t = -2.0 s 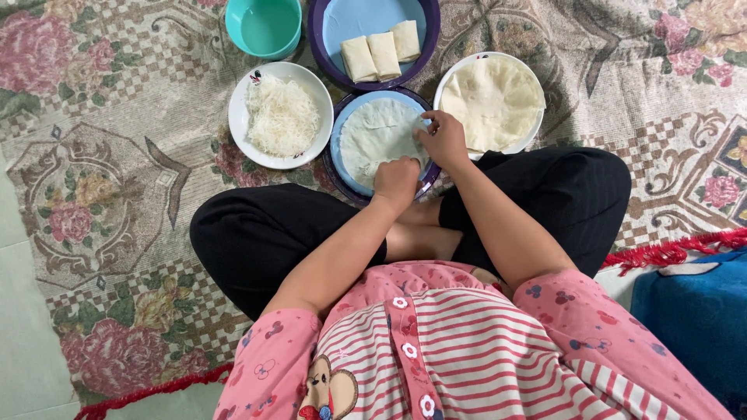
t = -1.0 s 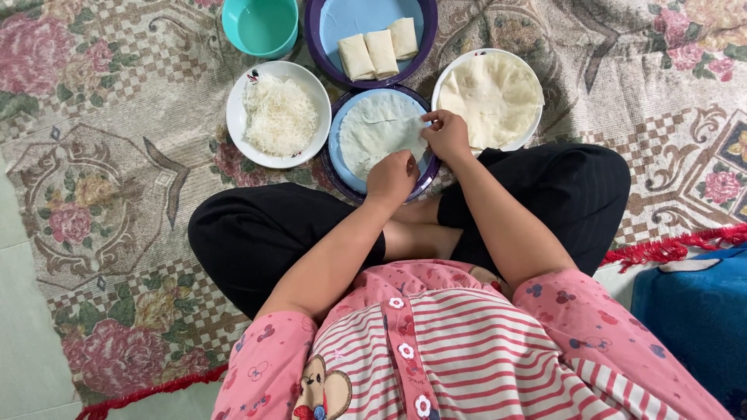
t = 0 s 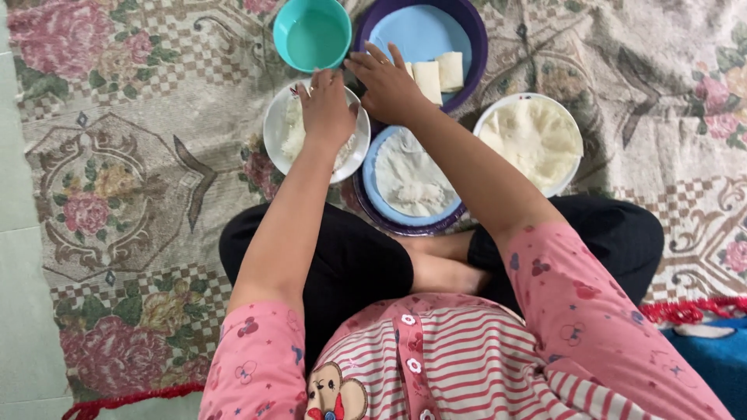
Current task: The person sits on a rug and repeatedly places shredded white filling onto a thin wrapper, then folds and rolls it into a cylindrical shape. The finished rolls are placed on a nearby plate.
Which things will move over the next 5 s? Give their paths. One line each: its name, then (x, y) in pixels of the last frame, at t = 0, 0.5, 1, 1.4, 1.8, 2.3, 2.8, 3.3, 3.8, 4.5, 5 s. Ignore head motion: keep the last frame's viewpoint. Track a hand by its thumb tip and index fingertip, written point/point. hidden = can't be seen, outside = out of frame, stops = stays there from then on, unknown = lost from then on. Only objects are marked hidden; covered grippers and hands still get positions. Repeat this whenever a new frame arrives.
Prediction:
thin white spring roll wrapper with filling: (414, 175) (414, 175) (414, 175) (414, 175) (409, 194) (413, 199) (412, 200) stops
left hand: (356, 103)/(340, 72) (348, 102)/(323, 113) (347, 99)/(336, 71) (399, 162)/(407, 143) (426, 186)/(424, 161) (402, 214)/(385, 180) (399, 228)/(379, 191) (395, 218)/(375, 182) (408, 198)/(387, 165) (417, 195)/(404, 158) (402, 182)/(402, 150)
right hand: (370, 91)/(347, 60) (346, 101)/(358, 93) (362, 85)/(340, 58) (425, 162)/(406, 136) (428, 201)/(426, 161) (417, 236)/(441, 193) (412, 261)/(443, 208) (422, 223)/(446, 185) (413, 220)/(439, 172) (405, 208)/(421, 155) (398, 204)/(410, 152)

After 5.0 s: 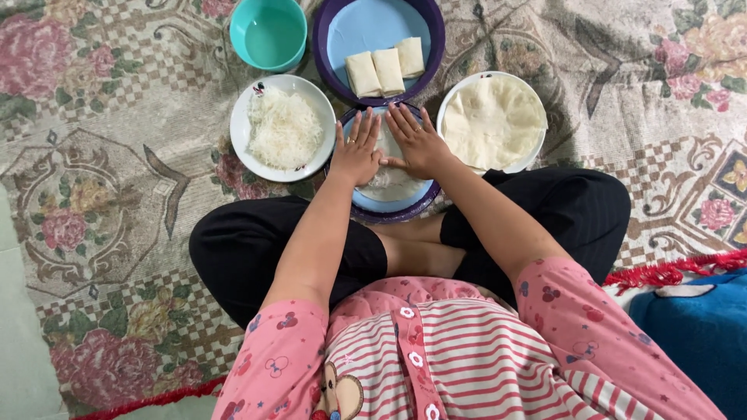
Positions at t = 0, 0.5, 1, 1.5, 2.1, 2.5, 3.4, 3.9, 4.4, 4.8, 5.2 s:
left hand: (382, 147)/(379, 116) (374, 193)/(363, 154) (386, 208)/(363, 159) (391, 220)/(364, 167) (380, 205)/(357, 160) (375, 184)/(354, 150) (385, 188)/(383, 163) (381, 188)/(384, 170) (374, 183)/(381, 172) (370, 181)/(370, 178) (378, 181)/(379, 180)
right hand: (378, 165)/(385, 114) (412, 198)/(412, 150) (391, 212)/(412, 157) (389, 219)/(415, 162) (419, 187)/(416, 141) (403, 172)/(417, 132) (402, 183)/(398, 160) (417, 160)/(410, 153) (415, 168)/(399, 161) (402, 185)/(399, 161) (396, 188)/(392, 176)

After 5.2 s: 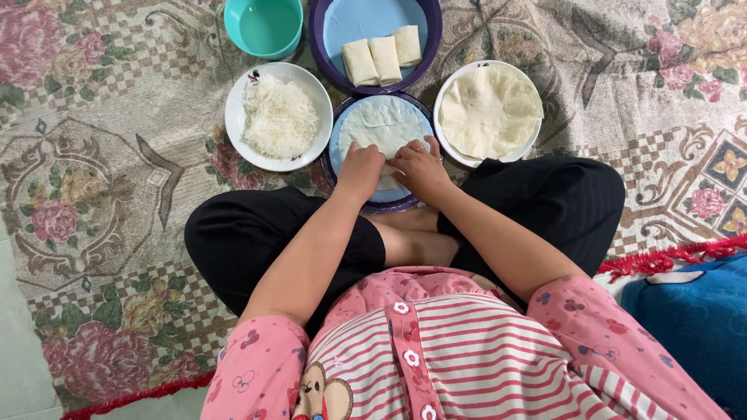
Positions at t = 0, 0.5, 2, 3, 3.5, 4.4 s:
thin white spring roll wrapper with filling: (383, 140) (381, 139) (383, 138) (376, 137) (373, 132) (366, 131)
left hand: (375, 168)/(377, 168) (366, 173)/(371, 151) (368, 178)/(368, 159) (401, 173)/(402, 179) (394, 165)/(398, 172) (394, 155)/(389, 161)
right hand: (394, 175)/(390, 163) (387, 177)/(384, 154) (401, 167)/(402, 159) (411, 139)/(421, 117) (413, 131)/(413, 125) (398, 106)/(404, 100)

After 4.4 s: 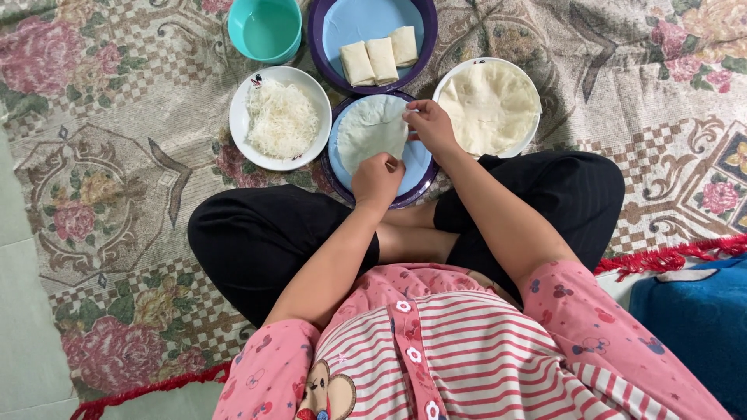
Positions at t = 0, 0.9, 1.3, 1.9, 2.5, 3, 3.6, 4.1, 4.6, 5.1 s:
left hand: (400, 161)/(397, 168) (378, 169)/(373, 173) (376, 168)/(374, 175) (366, 163)/(344, 156) (357, 164)/(335, 151) (365, 153)/(363, 145) (378, 163)/(367, 145) (381, 164)/(364, 145) (376, 160)/(374, 143) (371, 173)/(376, 159)
right hand: (404, 113)/(410, 107) (385, 117)/(372, 96) (378, 142)/(369, 131) (373, 147)/(370, 145) (372, 149)/(372, 147) (378, 143)/(374, 143) (377, 141)/(375, 131) (374, 142)/(361, 126) (392, 157)/(385, 154) (405, 183)/(399, 174)

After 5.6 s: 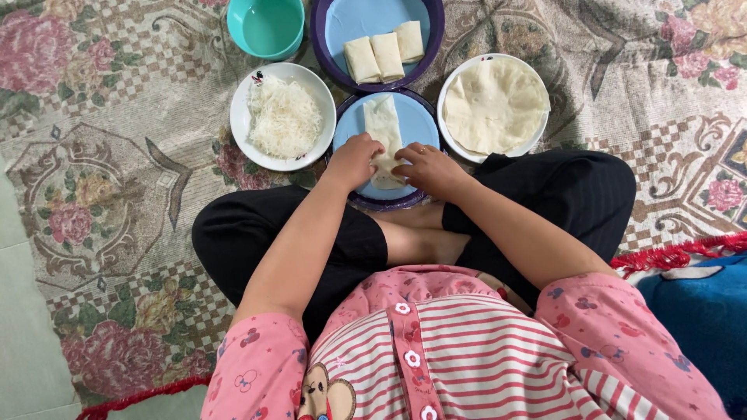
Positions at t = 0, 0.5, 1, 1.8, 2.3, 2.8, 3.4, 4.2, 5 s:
left hand: (374, 167)/(381, 152) (374, 158)/(384, 161) (380, 178)/(378, 150) (369, 155)/(380, 142) (368, 152)/(369, 134) (370, 151)/(368, 141) (374, 163)/(372, 142) (379, 169)/(380, 154) (377, 147)/(367, 134)
right hand: (408, 180)/(395, 170) (400, 162)/(399, 158) (402, 144)/(401, 143) (401, 144)/(399, 139) (402, 144)/(400, 140) (396, 147)/(398, 132) (393, 162)/(390, 144) (400, 171)/(393, 153) (400, 142)/(403, 130)

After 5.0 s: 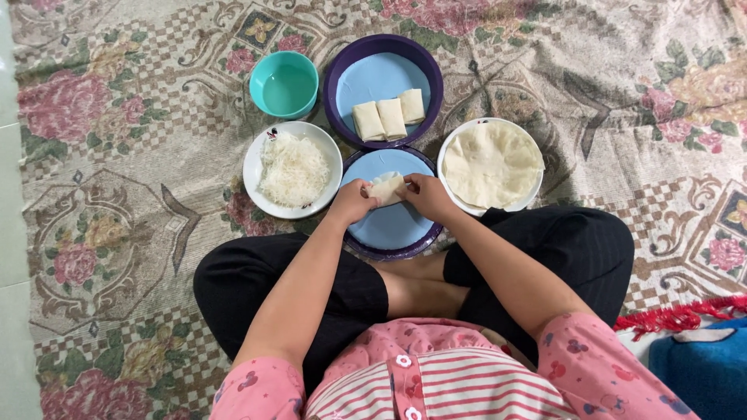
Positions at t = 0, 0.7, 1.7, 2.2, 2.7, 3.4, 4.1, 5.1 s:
left hand: (379, 200)/(371, 187) (379, 196)/(366, 184) (375, 192)/(361, 177) (374, 181)/(363, 180) (375, 190)/(363, 181) (378, 195)/(373, 192) (385, 190)/(379, 181) (390, 184)/(382, 187)
right hand: (401, 196)/(404, 185) (397, 193)/(403, 184) (394, 186)/(402, 181) (397, 180)/(395, 172) (393, 188)/(399, 167) (394, 196)/(394, 171) (394, 194)/(393, 180) (392, 192)/(394, 187)

